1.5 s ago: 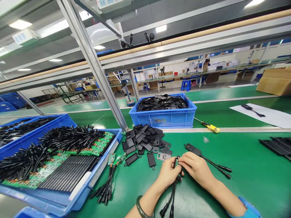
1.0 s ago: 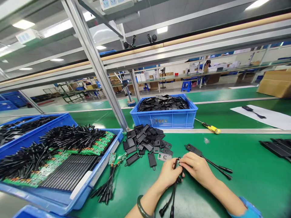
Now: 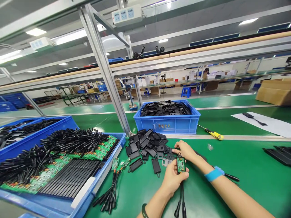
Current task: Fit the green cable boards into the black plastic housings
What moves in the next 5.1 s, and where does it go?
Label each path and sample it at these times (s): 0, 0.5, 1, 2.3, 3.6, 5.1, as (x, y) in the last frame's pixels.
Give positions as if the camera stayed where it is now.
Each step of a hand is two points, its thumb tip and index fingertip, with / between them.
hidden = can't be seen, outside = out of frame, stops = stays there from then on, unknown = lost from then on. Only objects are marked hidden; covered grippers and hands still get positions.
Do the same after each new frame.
black plastic housing base: (181, 164) (180, 163) (184, 167) (194, 159) (198, 157) (198, 157)
black plastic housing cover: (176, 151) (183, 147) (186, 167) (193, 158) (198, 157) (198, 157)
green circuit board with black cables: (125, 163) (125, 163) (125, 163) (125, 163) (181, 157) (176, 165)
black plastic housing base: (156, 166) (156, 166) (156, 166) hidden (177, 161) (177, 164)
left hand: (192, 174)/(185, 163) (190, 169)/(184, 164) (198, 183)/(192, 167) (165, 166)/(167, 157) (184, 168)/(179, 156) (178, 160)/(176, 159)
right hand: (174, 149)/(176, 149) (188, 146)/(186, 146) (189, 161)/(188, 160) (198, 164)/(193, 156) (195, 166)/(184, 159) (184, 171)/(189, 181)

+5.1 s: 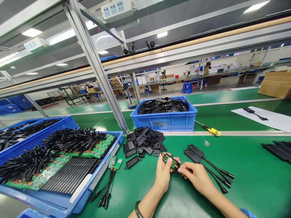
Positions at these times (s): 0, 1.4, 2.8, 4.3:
green circuit board with black cables: (171, 162) (177, 167) (177, 163) hidden
black plastic housing base: (170, 162) (176, 168) (176, 164) (180, 167)
black plastic housing cover: hidden hidden (171, 142) (182, 166)
left hand: (171, 158)/(170, 157) (181, 171)/(184, 171) (186, 174)/(182, 164) (193, 183)/(187, 167)
right hand: (178, 168)/(183, 177) (182, 166)/(180, 167) (175, 140)/(178, 141) (184, 158)/(186, 160)

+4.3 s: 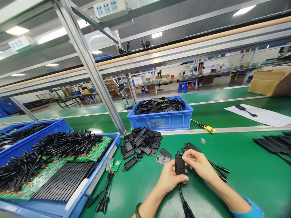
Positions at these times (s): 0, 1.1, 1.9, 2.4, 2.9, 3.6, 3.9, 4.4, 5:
black plastic housing base: (179, 165) (179, 164) (186, 156) (193, 158) stops
black plastic housing cover: (180, 165) (180, 163) (186, 155) (193, 157) stops
green circuit board with black cables: (116, 165) (116, 165) (116, 165) (111, 170) (173, 161) (175, 156) (174, 157) (172, 160) (171, 161)
black plastic housing base: (130, 163) (130, 163) (130, 163) (130, 163) (145, 160) (169, 155) (170, 157) (171, 160) (171, 161)
left hand: (192, 180)/(185, 165) (190, 171)/(185, 161) (174, 170)/(171, 151) (102, 186)/(106, 179) (127, 172)/(130, 161) (178, 162)/(175, 154) (177, 161)/(175, 152) (173, 156)/(174, 154) (172, 156)/(169, 154)
right hand: (182, 157)/(184, 158) (180, 156)/(179, 161) (187, 159)/(188, 148) (174, 176)/(169, 168) (177, 167)/(169, 162) (184, 161)/(179, 157) (183, 162)/(178, 157) (179, 166)/(175, 162) (176, 171)/(184, 176)

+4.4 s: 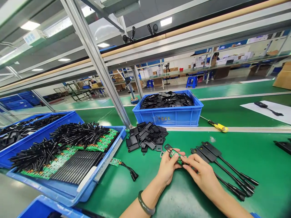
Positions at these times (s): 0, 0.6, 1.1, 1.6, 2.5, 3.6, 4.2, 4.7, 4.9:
green circuit board with black cables: (177, 157) (176, 158) (174, 156) (174, 156) (174, 156) (179, 164) (184, 171) (179, 162) (174, 156)
black plastic housing base: (176, 157) (175, 158) (174, 156) (174, 156) (174, 156) (179, 164) (186, 169) (181, 160) (175, 155)
black plastic housing cover: (169, 148) (169, 148) (169, 148) (169, 148) (169, 148) (169, 148) (169, 149) (181, 146) (182, 144)
left hand: (179, 153)/(179, 151) (177, 153)/(174, 150) (174, 152)/(172, 148) (175, 153)/(173, 150) (177, 153)/(176, 150) (183, 165)/(184, 164) (195, 181)/(194, 174) (189, 170)/(186, 160) (183, 161)/(180, 153)
right hand: (184, 164)/(180, 159) (180, 168)/(189, 174) (180, 164)/(183, 172) (181, 163)/(185, 170) (179, 165)/(187, 174) (188, 155)/(188, 160) (172, 146)/(175, 147) (181, 142)/(183, 147) (185, 143)/(186, 148)

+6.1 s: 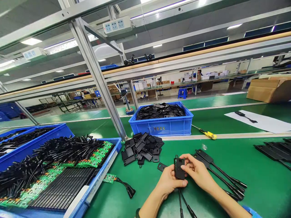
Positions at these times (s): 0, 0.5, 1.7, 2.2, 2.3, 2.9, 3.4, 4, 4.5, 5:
black plastic housing base: (178, 169) (179, 170) (180, 172) (183, 164) (184, 165) (188, 164) stops
black plastic housing cover: (180, 168) (180, 170) (181, 172) (183, 163) (184, 164) (188, 163) stops
green circuit board with black cables: (110, 178) (110, 178) (110, 178) (110, 178) (110, 178) (113, 181) (167, 165) (168, 156) (172, 154) (169, 158)
left hand: (189, 186)/(184, 168) (190, 180)/(186, 171) (191, 180)/(187, 173) (187, 187)/(181, 163) (182, 181)/(179, 160) (126, 182)/(131, 181) (144, 158)/(147, 158) (163, 152)/(164, 157) (168, 158)/(165, 152) (169, 158)/(166, 152)
right hand: (182, 166)/(179, 159) (182, 162)/(182, 161) (182, 161)/(184, 170) (185, 168)/(181, 156) (187, 167)/(184, 158) (177, 176)/(173, 174) (176, 173)/(175, 170) (180, 167)/(178, 167) (181, 164)/(181, 165) (181, 165)/(181, 168)

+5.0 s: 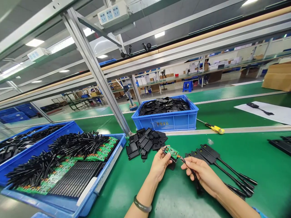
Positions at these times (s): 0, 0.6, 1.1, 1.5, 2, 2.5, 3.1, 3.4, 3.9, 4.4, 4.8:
green circuit board with black cables: (172, 153) (172, 156) (171, 158) (174, 160) (173, 160) (175, 165) (179, 167) (179, 168) (187, 180) (181, 180) (179, 166)
black plastic housing base: (170, 155) (171, 157) (170, 158) (173, 160) (173, 160) (175, 165) (178, 168) (178, 168) (189, 179) (183, 178) (181, 166)
black plastic housing cover: (171, 165) (171, 165) (171, 165) (171, 165) (171, 165) (171, 165) (171, 165) (171, 165) (171, 165) (170, 151) (182, 163)
left hand: (171, 153)/(170, 147) (172, 153)/(171, 148) (172, 153)/(170, 151) (174, 155)/(173, 153) (174, 156)/(173, 154) (178, 162)/(177, 158) (182, 173)/(185, 169) (182, 174)/(185, 171) (195, 184)/(198, 189) (188, 198)/(196, 184) (192, 183)/(189, 165)
right hand: (185, 160)/(184, 163) (181, 165)/(182, 167) (180, 166)/(181, 168) (178, 168)/(183, 175) (179, 167)/(184, 176) (180, 165)/(184, 171) (184, 166)/(181, 168) (183, 165)/(183, 170) (200, 138)/(200, 141) (177, 150)/(173, 150) (187, 155)/(186, 152)

